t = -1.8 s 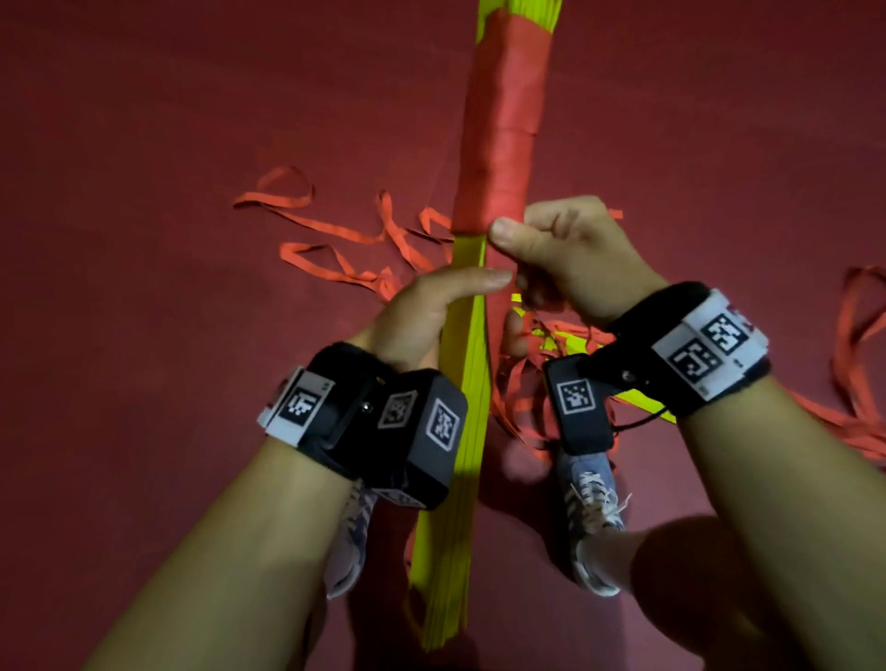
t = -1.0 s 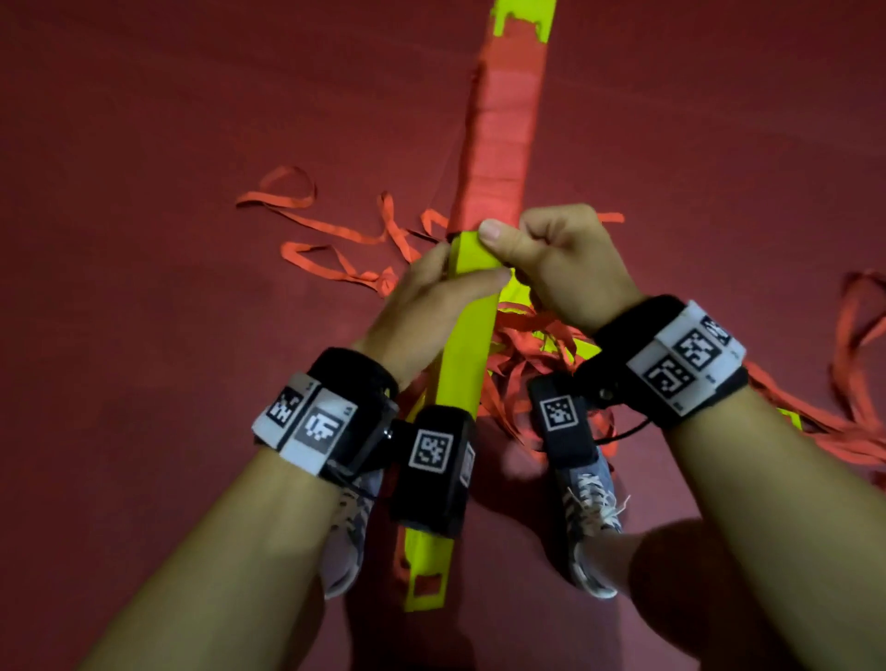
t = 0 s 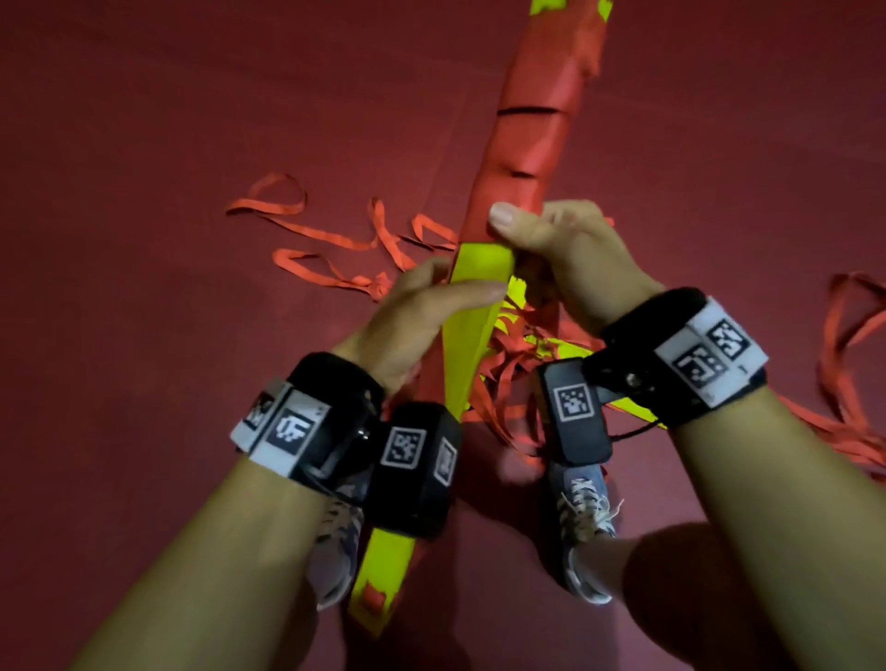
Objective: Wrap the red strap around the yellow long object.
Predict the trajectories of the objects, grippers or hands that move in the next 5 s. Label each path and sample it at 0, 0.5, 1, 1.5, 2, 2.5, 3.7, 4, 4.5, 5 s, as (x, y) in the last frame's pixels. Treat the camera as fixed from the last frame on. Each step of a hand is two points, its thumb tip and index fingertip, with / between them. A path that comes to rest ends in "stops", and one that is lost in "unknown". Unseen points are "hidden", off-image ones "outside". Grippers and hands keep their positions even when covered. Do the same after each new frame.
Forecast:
bundle of long yellow slats: (478, 270) (458, 277) (469, 293) (461, 261) (445, 292) (463, 269) (453, 270) (454, 294) (467, 270) (490, 254)
long red strap: (515, 173) (492, 193) (498, 183) (506, 166) (498, 189) (494, 165) (491, 183) (499, 206) (495, 187) (496, 168)
left hand: (516, 297)/(513, 289) (489, 298)/(482, 308) (499, 305)/(466, 272) (517, 279)/(507, 310) (496, 300)/(476, 298) (501, 296)/(493, 320) (500, 294)/(492, 314) (494, 309)/(464, 325) (508, 277)/(509, 300) (503, 273)/(530, 300)
right hand: (480, 210)/(530, 261) (464, 266)/(525, 300) (450, 235)/(499, 291) (475, 218)/(525, 266) (437, 249)/(499, 293) (457, 215)/(516, 266) (468, 253)/(513, 279) (472, 283)/(522, 316) (474, 229)/(503, 281) (494, 211)/(502, 263)

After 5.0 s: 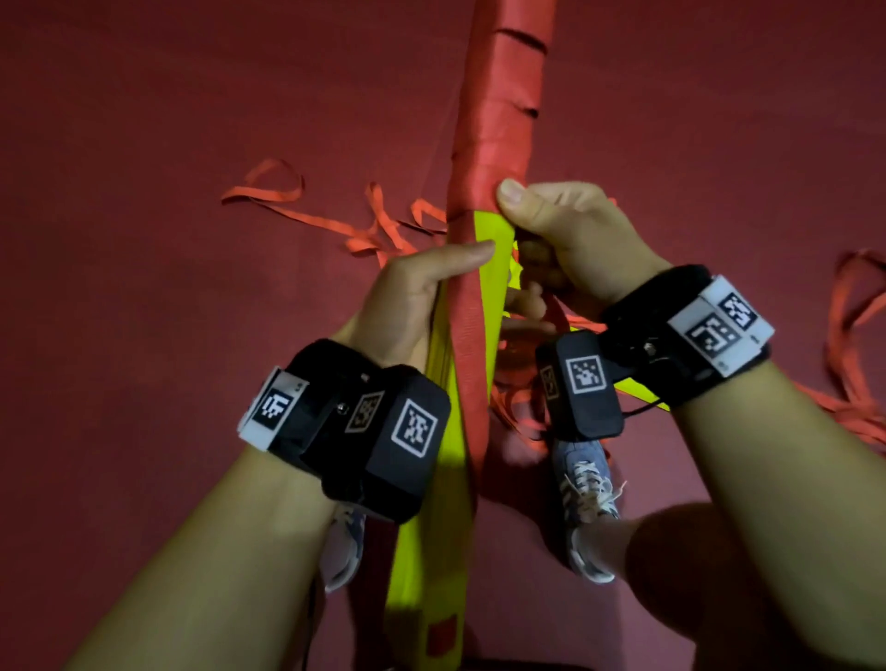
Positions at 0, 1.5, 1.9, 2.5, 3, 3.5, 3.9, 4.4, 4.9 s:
bundle of long yellow slats: (487, 235) (460, 245) (457, 250) (482, 232) (472, 250) (455, 263) (473, 237) (451, 273) (486, 245)
long red strap: (493, 145) (490, 154) (493, 165) (512, 147) (491, 145) (503, 166) (501, 149) (486, 186) (499, 155)
left hand: (501, 254)/(529, 282) (485, 262)/(469, 252) (492, 278)/(470, 244) (488, 254)/(490, 195) (474, 222)/(509, 249) (481, 269)/(452, 261) (526, 249)/(519, 266) (502, 290)/(504, 298) (530, 283)/(531, 299)
right hand: (491, 190)/(501, 245) (486, 217)/(515, 278) (482, 252)/(511, 278) (476, 199)/(521, 238) (479, 213)/(511, 266) (449, 228)/(528, 283) (479, 190)/(502, 257) (460, 252)/(515, 294) (473, 222)/(511, 258)

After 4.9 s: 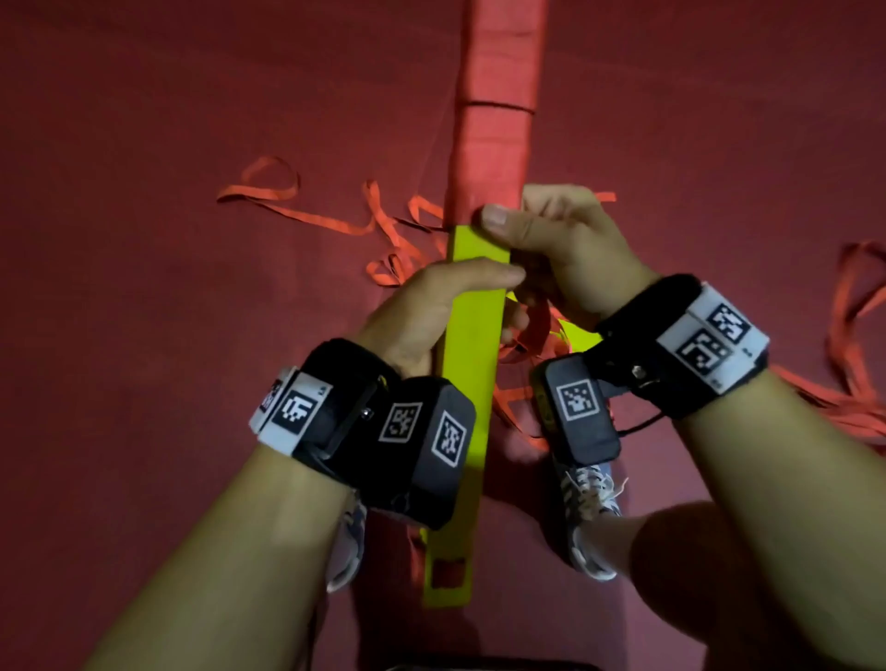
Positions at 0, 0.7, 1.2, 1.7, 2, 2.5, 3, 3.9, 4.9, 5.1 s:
bundle of long yellow slats: (480, 245) (440, 269) (488, 245) (466, 252) (478, 259) (480, 253) (482, 241) (475, 253) (457, 256) (475, 258)
long red strap: (493, 152) (484, 187) (497, 160) (482, 167) (502, 174) (503, 160) (518, 150) (501, 160) (489, 158) (475, 155)
left hand: (526, 284)/(527, 299) (482, 286)/(457, 273) (496, 260)/(506, 268) (505, 268)/(486, 254) (512, 270)/(481, 270) (487, 279)/(479, 261) (523, 283)/(508, 259) (525, 291)/(524, 293) (490, 284)/(478, 262) (497, 293)/(480, 252)
right hand: (466, 221)/(507, 257) (447, 257)/(519, 279) (480, 213)/(536, 246) (519, 260)/(515, 276) (483, 270)/(519, 277) (493, 204)/(487, 269) (494, 190)/(523, 254) (472, 226)/(515, 274) (459, 232)/(516, 268) (472, 219)/(521, 253)

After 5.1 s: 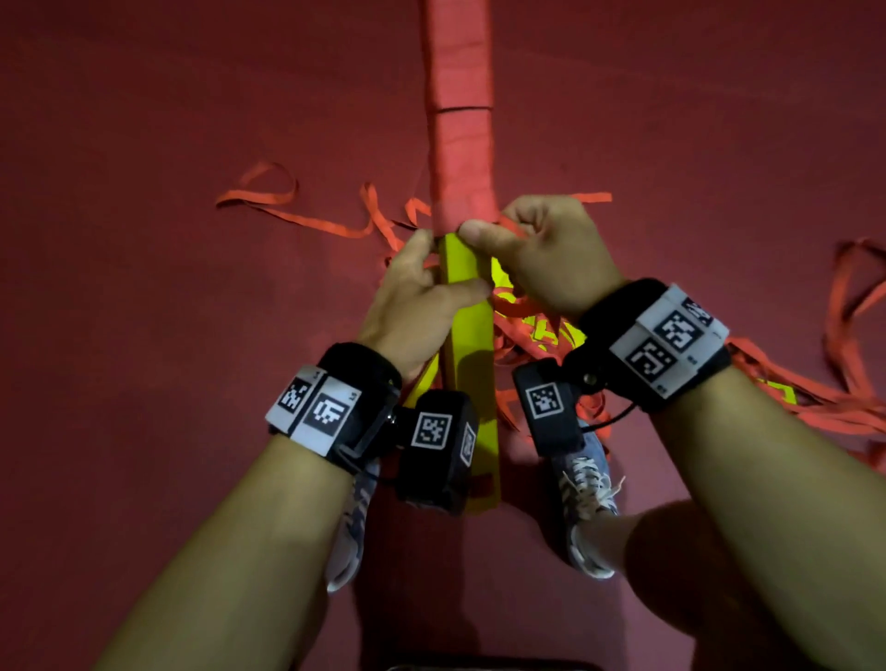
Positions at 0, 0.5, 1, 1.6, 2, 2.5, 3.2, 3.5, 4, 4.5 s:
bundle of long yellow slats: (465, 260) (453, 280) (478, 244) (480, 256) (458, 267) (471, 250) (457, 264) (463, 285) (450, 279) (479, 266)
long red strap: (464, 159) (498, 163) (504, 148) (490, 159) (495, 164) (494, 160) (492, 155) (445, 156) (482, 180) (505, 167)
left hand: (488, 295)/(471, 254) (480, 293)/(467, 258) (469, 233)/(499, 279) (512, 276)/(505, 261) (507, 288)/(504, 283) (510, 266)/(510, 270) (499, 280)/(459, 245) (494, 271)/(503, 263) (495, 291)/(489, 269) (484, 254)/(486, 268)
right hand: (461, 223)/(511, 255) (447, 230)/(508, 275) (472, 208)/(497, 266) (473, 213)/(511, 271) (472, 224)/(500, 292) (463, 217)/(500, 262) (457, 226)/(537, 262) (446, 221)/(508, 249) (457, 264)/(527, 276) (470, 223)/(515, 267)

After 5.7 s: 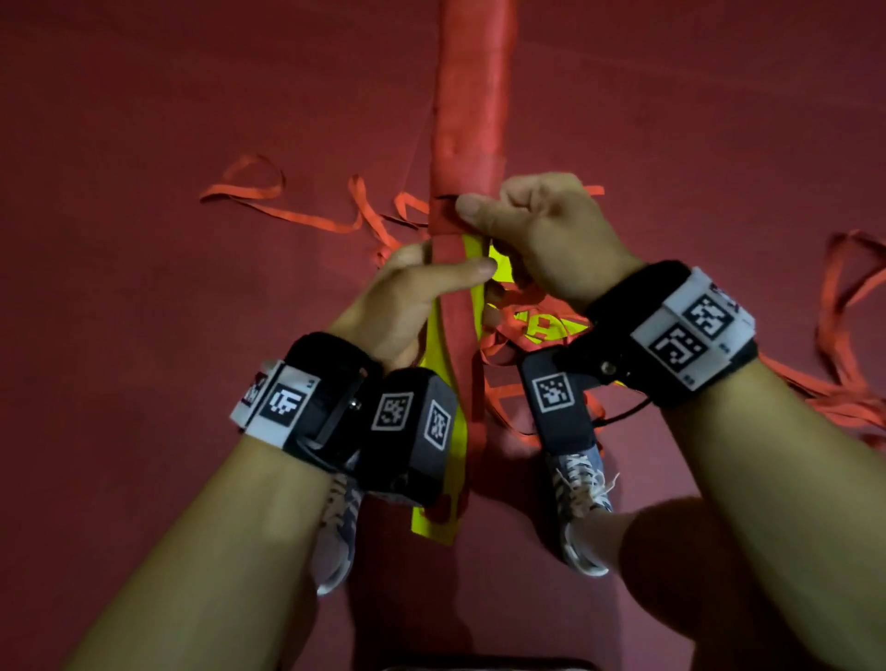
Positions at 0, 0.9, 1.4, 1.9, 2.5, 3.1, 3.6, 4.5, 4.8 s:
bundle of long yellow slats: (471, 249) (466, 249) (443, 252) (460, 250) (456, 263) (484, 265) (486, 337) (483, 361) (496, 369)
long red strap: (469, 145) (501, 139) (459, 149) (504, 149) (502, 158) (512, 162) (553, 177) (563, 240) (567, 253)
left hand: (500, 276)/(499, 270) (509, 272)/(489, 247) (472, 282)/(474, 291) (502, 274)/(483, 252) (505, 279)/(494, 274) (499, 288)/(502, 268) (533, 367)/(517, 344) (514, 373)/(487, 366) (523, 386)/(497, 375)
right hand: (457, 201)/(503, 246) (466, 197)/(537, 250) (437, 210)/(506, 262) (449, 203)/(495, 250) (456, 219)/(511, 274) (469, 222)/(530, 263) (484, 285)/(552, 345) (496, 326)/(572, 384) (507, 333)/(576, 384)

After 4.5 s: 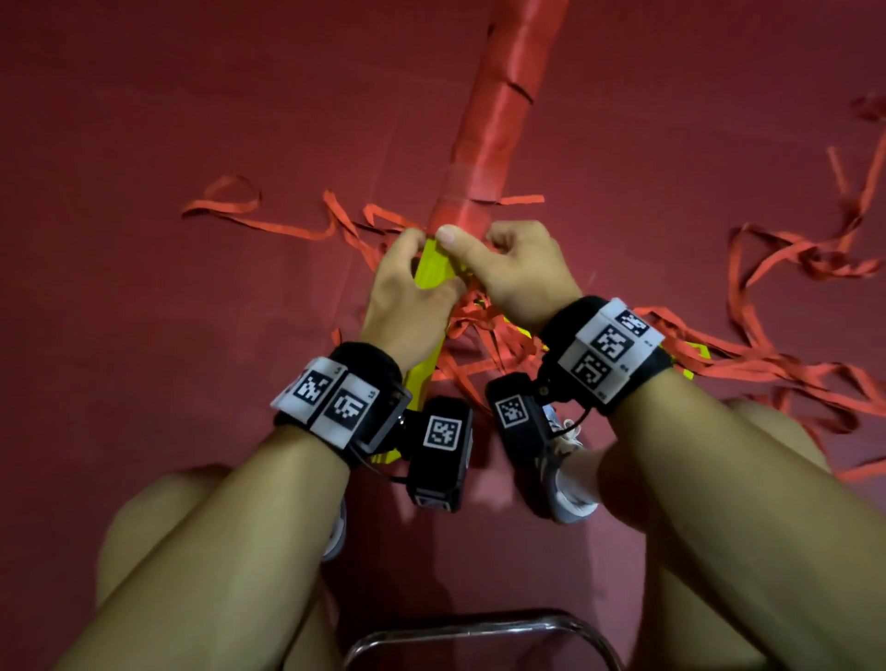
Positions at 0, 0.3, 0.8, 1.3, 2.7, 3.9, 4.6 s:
bundle of long yellow slats: (435, 263) (446, 277) (473, 271) (474, 270) (455, 250) (466, 241) (473, 249)
long red strap: (480, 159) (487, 176) (535, 173) (505, 172) (497, 166) (488, 165) (477, 172)
left hand: (459, 277)/(438, 270) (469, 295)/(449, 287) (492, 294)/(476, 278) (478, 258)/(482, 273) (501, 269)/(488, 242) (501, 264)/(496, 270) (508, 277)/(509, 267)
right hand: (441, 229)/(500, 273) (452, 243)/(506, 281) (481, 239)/(522, 286) (468, 231)/(498, 267) (472, 232)/(496, 274) (467, 215)/(497, 260) (460, 217)/(494, 248)

